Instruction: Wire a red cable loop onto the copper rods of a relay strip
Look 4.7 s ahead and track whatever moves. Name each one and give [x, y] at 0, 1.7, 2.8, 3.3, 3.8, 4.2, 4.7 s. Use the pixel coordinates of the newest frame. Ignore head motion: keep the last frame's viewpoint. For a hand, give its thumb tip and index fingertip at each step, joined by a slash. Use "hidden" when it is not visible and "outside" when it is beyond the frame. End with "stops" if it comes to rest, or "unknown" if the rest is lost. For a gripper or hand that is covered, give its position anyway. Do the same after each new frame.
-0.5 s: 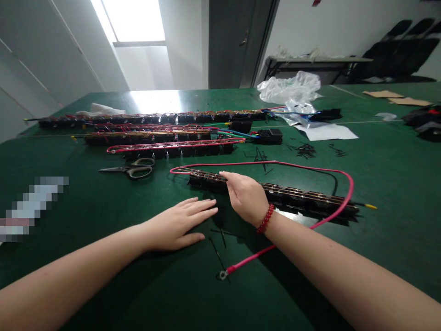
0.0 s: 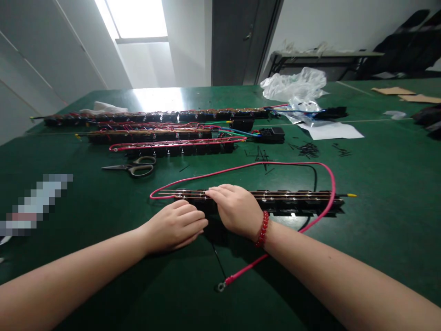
red cable with ring terminal: [293, 164] [264, 150] [276, 157] [272, 159] [268, 159] stops
right hand: [218, 201]/[205, 195] [204, 222]/[203, 233] [219, 208]/[209, 204] [217, 211]/[207, 208] [214, 210]/[204, 207] stops

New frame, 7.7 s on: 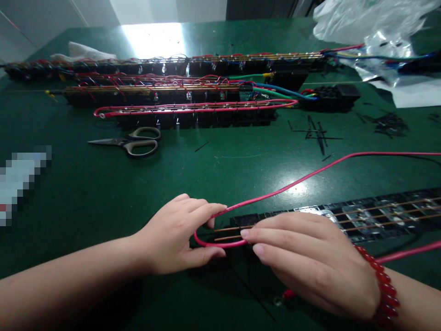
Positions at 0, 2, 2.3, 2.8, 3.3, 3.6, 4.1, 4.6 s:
black zip tie: hidden hidden hidden [233, 221] [229, 216] [230, 223] [229, 220] [228, 213]
left hand: [221, 247]/[227, 213] [220, 246]/[226, 211] [221, 246]/[226, 212] [221, 247]/[227, 212] [223, 252]/[229, 218] [221, 254]/[229, 219] [218, 248]/[227, 213] [221, 236]/[227, 194]
right hand: [268, 258]/[253, 251] [277, 259]/[271, 259] [257, 256]/[253, 253] [250, 245]/[248, 250] [251, 245]/[246, 250] stops

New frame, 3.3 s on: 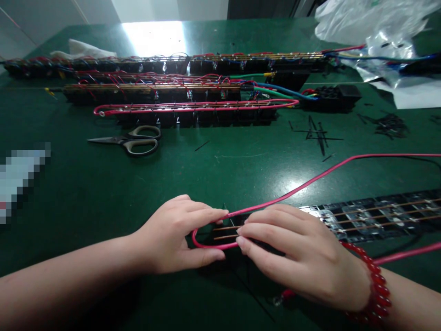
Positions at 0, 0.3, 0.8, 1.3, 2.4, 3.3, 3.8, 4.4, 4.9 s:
red cable with ring terminal: [385, 155] [386, 155] [385, 154] [384, 154] outside [440, 177] outside [434, 179] [429, 178]
black zip tie: [229, 215] [230, 223] [228, 219] [227, 212] [235, 216] [239, 216] [228, 207] [240, 220] hidden
left hand: [222, 251]/[228, 217] [220, 253]/[229, 219] [217, 248]/[226, 212] [220, 235]/[226, 193] [231, 202]/[225, 196] [234, 213]/[235, 213] [236, 212]/[223, 179] [238, 218]/[243, 213] [231, 219]/[248, 216]
right hand: [250, 245]/[245, 250] [250, 246]/[245, 249] [248, 248]/[245, 250] [247, 246]/[244, 247] [251, 242]/[245, 240] [254, 230]/[250, 236] [253, 232]/[247, 233] [250, 234]/[246, 233] [248, 232]/[243, 226]

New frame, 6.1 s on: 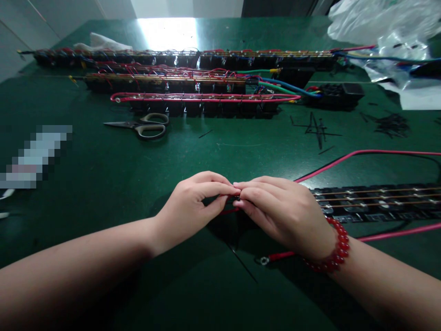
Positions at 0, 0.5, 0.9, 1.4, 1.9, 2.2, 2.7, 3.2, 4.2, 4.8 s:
red cable with ring terminal: [386, 152] [383, 152] [383, 152] [383, 154] [382, 154] [382, 154] [380, 154] [380, 155] [374, 152] [382, 151]
black zip tie: hidden hidden hidden hidden [230, 196] [231, 197] [231, 197] [233, 197] [236, 198] [239, 197]
left hand: [225, 194]/[240, 193] [226, 192]/[239, 192] [231, 197]/[243, 195] [231, 197]/[242, 195] [228, 199]/[241, 195] [233, 199]/[240, 198] [232, 201]/[238, 202] [229, 198]/[237, 199] [229, 200]/[236, 201] [227, 199]/[231, 198]
right hand: [239, 202]/[238, 199] [239, 203]/[238, 200] [240, 204]/[238, 202] [239, 202]/[241, 204] [240, 202]/[240, 204] [239, 203]/[239, 203] [238, 204]/[241, 205] [238, 204]/[240, 202] [248, 203]/[239, 204] [253, 199]/[246, 204]

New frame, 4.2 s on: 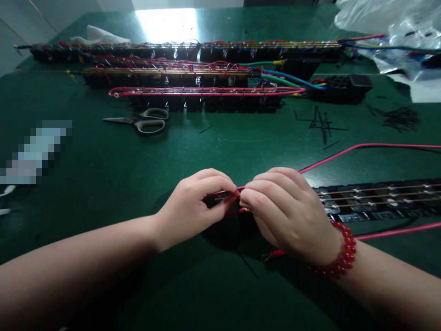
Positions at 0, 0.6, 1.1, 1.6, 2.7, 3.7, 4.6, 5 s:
black relay strip with copper rods: [340, 203] [340, 203] [340, 203] [340, 203] [335, 201] [335, 198] [332, 193] [327, 194]
red cable with ring terminal: [387, 145] [396, 144] [400, 145] [409, 144] [388, 143] [391, 142] [397, 146] [390, 145]
black zip tie: [238, 194] [241, 194] [244, 196] [246, 194] [225, 178] [222, 172] [213, 157] [205, 155]
left hand: [231, 197]/[237, 197] [228, 196]/[233, 195] [231, 197]/[233, 198] [231, 198]/[233, 199] [231, 185]/[227, 187] [227, 183]/[222, 169] [220, 191]/[234, 186] [230, 192]/[233, 175]
right hand: [250, 199]/[241, 201] [255, 195]/[248, 200] [265, 196]/[255, 202] [267, 192]/[259, 199] [231, 210]/[240, 196] [233, 208]/[243, 188] [240, 194]/[258, 181] [239, 195]/[253, 183]

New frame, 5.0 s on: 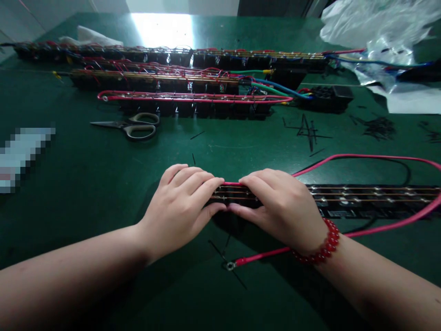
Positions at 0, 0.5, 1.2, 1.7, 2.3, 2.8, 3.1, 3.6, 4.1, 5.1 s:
red cable with ring terminal: [364, 156] [360, 157] [355, 158] [354, 158] [354, 158] [353, 159] [352, 159] [352, 159] [352, 159] [350, 157]
black zip tie: [194, 162] [188, 155] [189, 161] stops
black zip tie: [227, 264] [227, 264] [227, 264] [231, 276] [229, 274] [224, 258] [226, 238] [228, 225] hidden hidden
left hand: [219, 200]/[222, 182] [214, 194]/[218, 175] [216, 232]/[228, 233] [214, 244]/[218, 252] [216, 239]/[218, 246] [217, 228]/[221, 241] [216, 224]/[219, 238] [216, 221]/[219, 236] [213, 196]/[219, 180] [213, 206]/[222, 185]
right hand: [227, 202]/[242, 189] [228, 200]/[239, 181] [227, 199]/[238, 183] [227, 199]/[237, 181] [227, 199]/[237, 182] [227, 199]/[236, 180] [230, 216]/[228, 201] [224, 227]/[225, 220] [228, 215]/[229, 217] [239, 213]/[230, 216]

